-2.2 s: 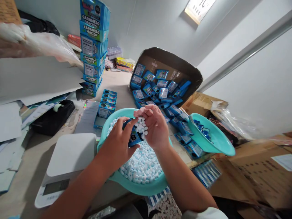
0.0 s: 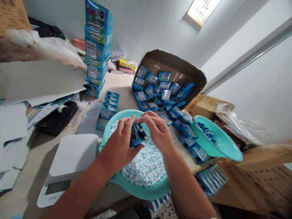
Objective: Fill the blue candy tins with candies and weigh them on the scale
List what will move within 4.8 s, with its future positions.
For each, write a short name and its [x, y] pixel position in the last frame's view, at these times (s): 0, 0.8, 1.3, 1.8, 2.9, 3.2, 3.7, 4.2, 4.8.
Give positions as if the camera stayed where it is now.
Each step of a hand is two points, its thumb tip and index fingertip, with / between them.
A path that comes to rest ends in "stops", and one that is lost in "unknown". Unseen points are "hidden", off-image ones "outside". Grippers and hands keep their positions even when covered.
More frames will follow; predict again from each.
blue candy tin: [136, 134] [134, 131] [133, 132] [127, 130] [132, 133] [133, 133] [132, 133] stops
handful of white candies: hidden hidden hidden hidden [148, 116] [146, 121] [141, 125] stops
left hand: [141, 142]/[137, 116] [137, 141]/[137, 128] [137, 140]/[133, 120] [132, 138]/[129, 117] [132, 142]/[131, 121] [133, 143]/[133, 120] [133, 143]/[134, 119] [133, 142]/[134, 121] [132, 142]/[135, 128]
right hand: [145, 115]/[134, 123] [142, 118]/[144, 128] [136, 118]/[135, 117] [127, 149]/[129, 135] [144, 103]/[149, 107] [143, 112]/[150, 114] [145, 113]/[148, 116] [149, 111]/[147, 120] [151, 109]/[149, 118]

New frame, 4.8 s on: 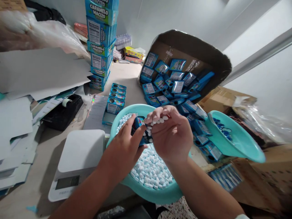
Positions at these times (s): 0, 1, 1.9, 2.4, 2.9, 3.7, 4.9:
blue candy tin: [141, 131] [141, 130] [139, 125] [137, 126] [134, 123] [136, 126] [142, 128]
left hand: [142, 142]/[146, 127] [143, 142]/[147, 130] [142, 140]/[147, 133] [142, 139]/[143, 122] [136, 136]/[140, 118] [141, 139]/[140, 116] [140, 138]/[140, 116]
right hand: [170, 107]/[166, 117] [166, 107]/[161, 115] [162, 107]/[159, 115] [152, 108]/[147, 110] [138, 135]/[136, 132] [143, 112]/[144, 114] [135, 120]/[136, 118]

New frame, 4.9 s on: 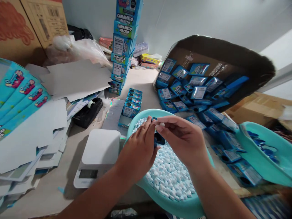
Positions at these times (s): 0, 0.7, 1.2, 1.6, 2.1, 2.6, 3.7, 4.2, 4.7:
blue candy tin: [157, 134] [157, 132] [158, 134] [157, 132] [157, 132] [145, 126] [102, 129] stops
left hand: [156, 144]/[158, 122] [157, 144]/[159, 127] [158, 144]/[159, 122] [156, 144]/[158, 120] [157, 144]/[158, 120] [147, 135]/[142, 111] [112, 110]/[116, 108] [121, 105]/[123, 105] [131, 133]/[138, 126]
right hand: [155, 125]/[155, 123] [166, 119]/[161, 115] [159, 124]/[154, 130] [157, 130]/[152, 133] [159, 132]/[154, 134] [162, 122]/[158, 115] [143, 150]/[137, 138] [148, 151]/[143, 141] [163, 132]/[158, 128]

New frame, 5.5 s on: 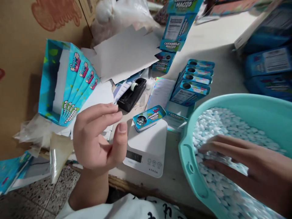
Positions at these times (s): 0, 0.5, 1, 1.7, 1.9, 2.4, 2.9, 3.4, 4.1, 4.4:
blue candy tin: [149, 119] [150, 121] [227, 123] [234, 143] [208, 147] [153, 122] [153, 122] [153, 122] [191, 97] [200, 96]
left hand: [122, 122]/[124, 114] [144, 130]/[142, 111] [203, 136]/[266, 131] [213, 148]/[266, 150] [184, 147]/[220, 137] [151, 140]/[139, 100] [131, 128]/[123, 96] [131, 125]/[131, 103] [181, 100]/[197, 86] [194, 96]/[204, 84]

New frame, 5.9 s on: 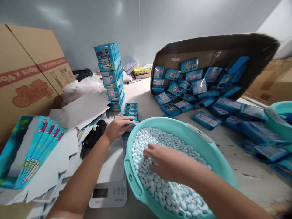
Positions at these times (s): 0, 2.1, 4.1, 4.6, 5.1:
blue candy tin: [206, 120] [222, 120] [158, 141] [166, 140] [165, 139]
left hand: [131, 126]/[134, 124] [95, 167]/[93, 159] [150, 149]/[151, 137] [154, 152]/[153, 138] [152, 150]/[151, 137]
right hand: [154, 164]/[146, 161] [207, 127]/[209, 119] [176, 123]/[174, 124] [178, 116]/[170, 123] unknown

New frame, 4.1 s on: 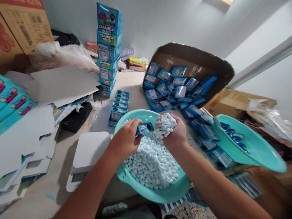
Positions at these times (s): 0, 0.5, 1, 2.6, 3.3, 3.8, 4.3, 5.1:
blue candy tin: [144, 129] [146, 130] [146, 129] [135, 119] [144, 133] [143, 131] [139, 124] [140, 123]
handful of white candies: hidden hidden hidden [151, 130] [159, 125] [155, 125] hidden hidden
left hand: [140, 134]/[143, 124] [144, 137]/[145, 125] [143, 135]/[143, 124] [136, 126]/[133, 115] [141, 138]/[146, 129] [142, 136]/[146, 126] [137, 130]/[138, 120] [137, 129]/[138, 120]
right hand: [166, 114]/[164, 115] [171, 108]/[162, 113] unknown

